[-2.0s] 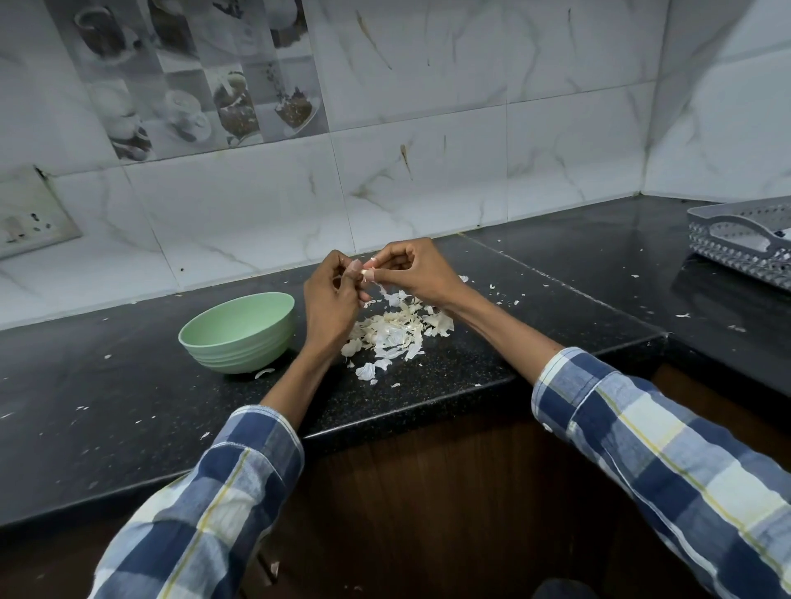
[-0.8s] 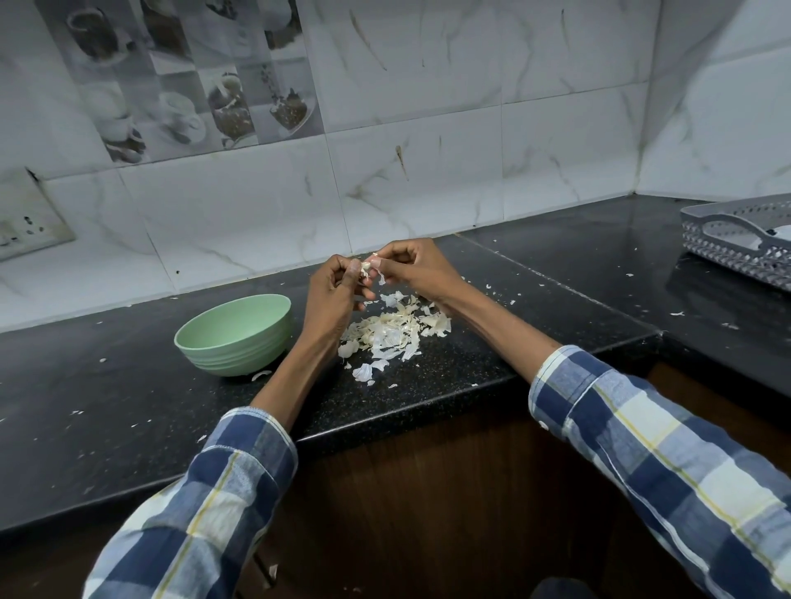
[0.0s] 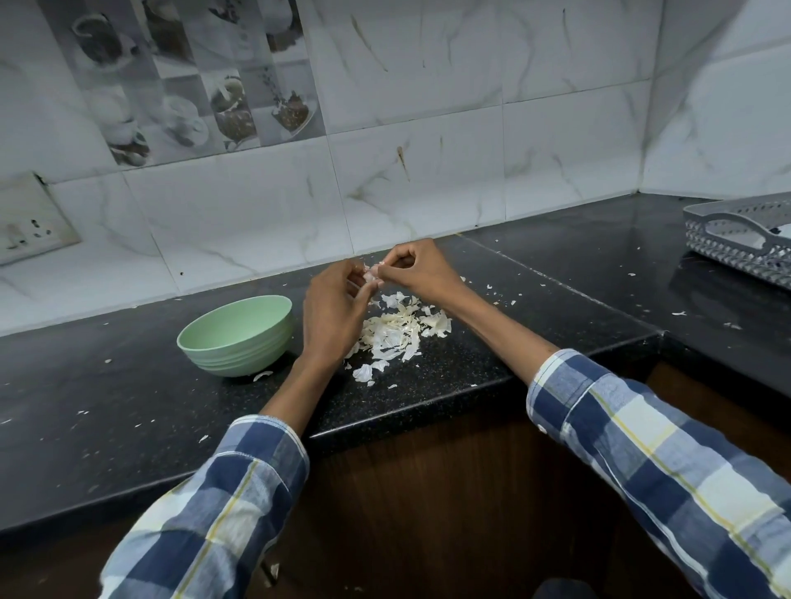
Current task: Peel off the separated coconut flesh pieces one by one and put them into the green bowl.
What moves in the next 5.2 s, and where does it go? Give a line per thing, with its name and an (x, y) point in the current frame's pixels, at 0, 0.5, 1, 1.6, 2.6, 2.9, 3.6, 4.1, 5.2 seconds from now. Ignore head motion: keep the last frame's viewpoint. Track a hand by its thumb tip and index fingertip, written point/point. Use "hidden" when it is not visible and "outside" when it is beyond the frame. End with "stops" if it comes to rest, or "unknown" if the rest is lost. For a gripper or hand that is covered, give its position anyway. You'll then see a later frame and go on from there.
small pale garlic clove: hidden hidden hidden hidden hidden hidden hidden (396, 297) (370, 272)
left hand: (381, 280)/(367, 277) (364, 272)/(361, 281) (355, 274)/(357, 284) (376, 278)/(369, 302) (219, 303)/(238, 294) (277, 285)/(295, 279) (360, 293)/(370, 293) (360, 318)/(379, 316) (371, 276)/(367, 279)
right hand: (374, 271)/(380, 276) (369, 275)/(373, 278) (375, 280)/(372, 271) (389, 265)/(388, 257) (272, 294)/(261, 289) (337, 253)/(344, 267) (386, 302)/(381, 303) (398, 301)/(399, 298) (374, 275)/(373, 266)

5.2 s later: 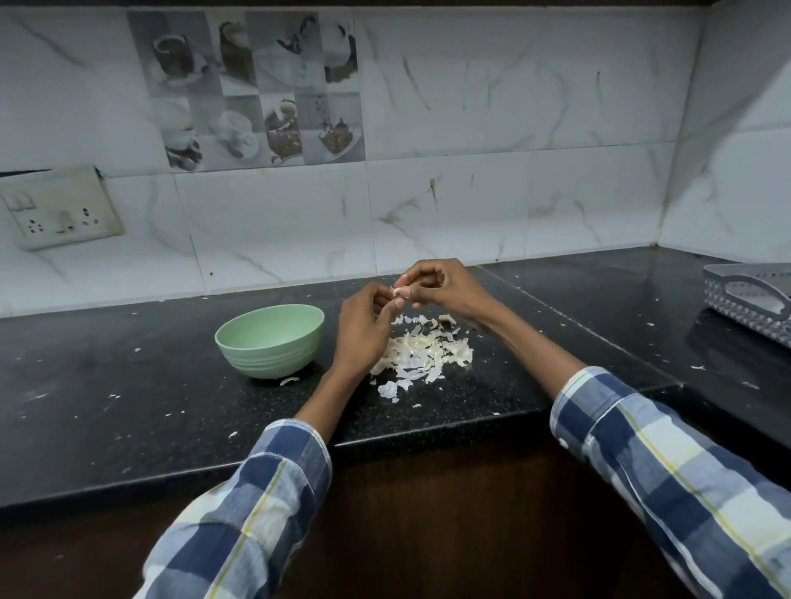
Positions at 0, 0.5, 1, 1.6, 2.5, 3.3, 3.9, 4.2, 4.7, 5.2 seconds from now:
left hand: (400, 297)/(397, 299) (395, 289)/(395, 291) (391, 291)/(389, 293) (384, 294)/(391, 302) (401, 289)/(396, 304) (405, 293)/(397, 292) (398, 289)/(391, 294) (398, 291)/(394, 297) (394, 297)/(392, 297) (390, 299)/(390, 294)
right hand: (404, 295)/(403, 288) (398, 299)/(404, 292) (397, 302)/(403, 292) (411, 283)/(407, 281) (405, 295)/(403, 289) (405, 295)/(403, 287) (398, 299)/(402, 286) (396, 301)/(400, 294) (405, 300)/(417, 286) (418, 285)/(418, 278)

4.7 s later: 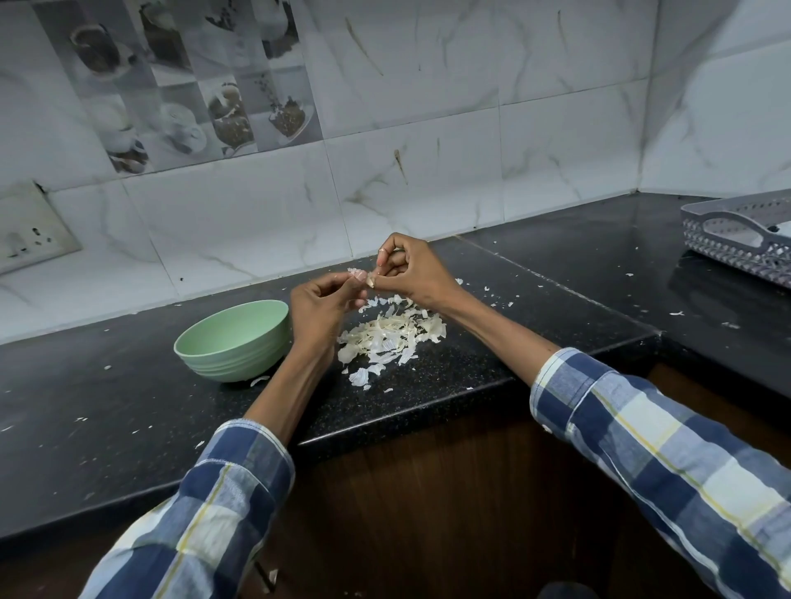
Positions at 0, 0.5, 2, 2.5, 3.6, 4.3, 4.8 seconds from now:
right hand: (373, 282)/(383, 266) (385, 265)/(383, 257) (372, 281)/(376, 279) (374, 276)/(372, 276) (363, 290)/(375, 300) (378, 257)/(388, 287) (374, 275)/(366, 270)

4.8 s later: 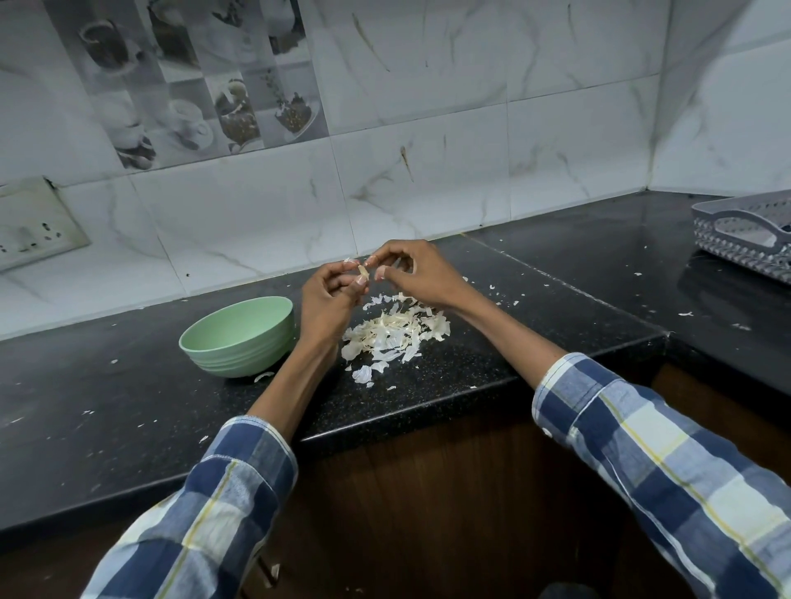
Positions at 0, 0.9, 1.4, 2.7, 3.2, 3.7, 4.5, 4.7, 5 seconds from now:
small pale garlic clove: (363, 272) (368, 272) (372, 289) (367, 278) (363, 273) (364, 280) (368, 277) stops
left hand: (362, 284)/(353, 270) (371, 272)/(365, 269) (367, 274)/(366, 297) (364, 273)/(365, 284) (360, 272)/(362, 280) (356, 272)/(358, 275) (363, 273)/(362, 277) stops
right hand: (378, 272)/(370, 268) (380, 276)/(377, 277) (373, 285)/(382, 293) (383, 282)/(383, 296) (371, 277)/(375, 269) (372, 286)/(375, 282) (371, 279)/(372, 272) stops

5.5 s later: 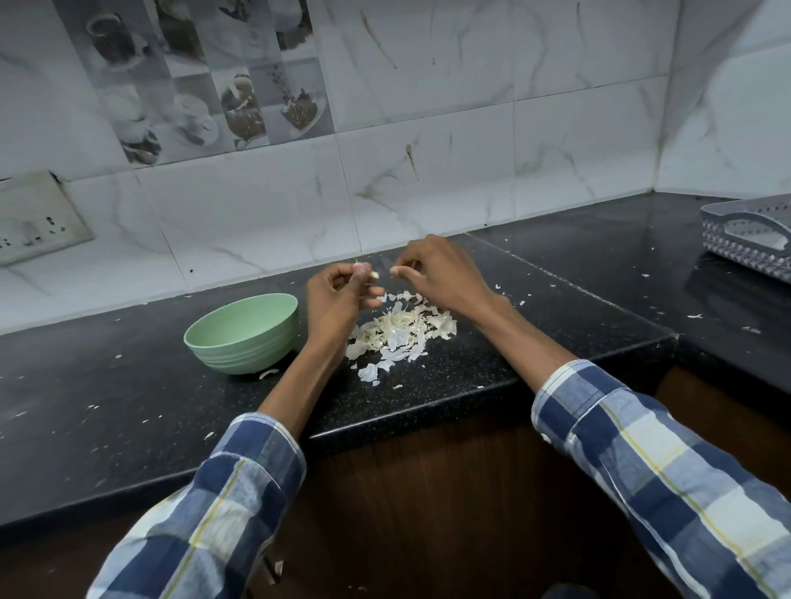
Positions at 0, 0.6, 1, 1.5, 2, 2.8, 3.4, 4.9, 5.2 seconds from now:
small pale garlic clove: hidden hidden hidden hidden hidden (394, 288) (391, 279) (383, 270) (375, 273)
left hand: (363, 268)/(364, 274) (267, 303)/(284, 286) (320, 276)/(337, 267) (385, 285)/(386, 290) (408, 320)/(402, 320) (382, 292)/(384, 294) (374, 274)/(374, 292) (380, 272)/(378, 273) (375, 265)/(370, 275)
right hand: (391, 272)/(395, 273) (403, 303)/(408, 289) (381, 333)/(373, 313) (406, 280)/(407, 281) (418, 291)/(421, 282) (395, 290)/(395, 286) (393, 284)/(392, 273) (390, 276)/(387, 265) (382, 279)/(383, 271)

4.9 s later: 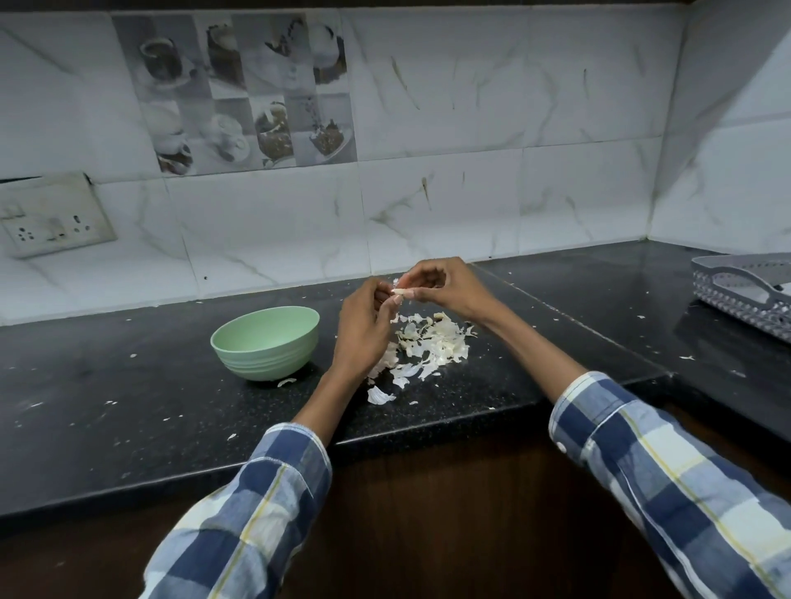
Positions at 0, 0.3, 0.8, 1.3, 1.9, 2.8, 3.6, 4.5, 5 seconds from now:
left hand: (398, 293)/(396, 294) (395, 286)/(389, 295) (385, 296)/(384, 301) (393, 291)/(395, 293) (395, 293)/(396, 302) (396, 292)/(393, 301) (387, 289)/(389, 302) (386, 281)/(386, 299) (390, 284)/(393, 298)

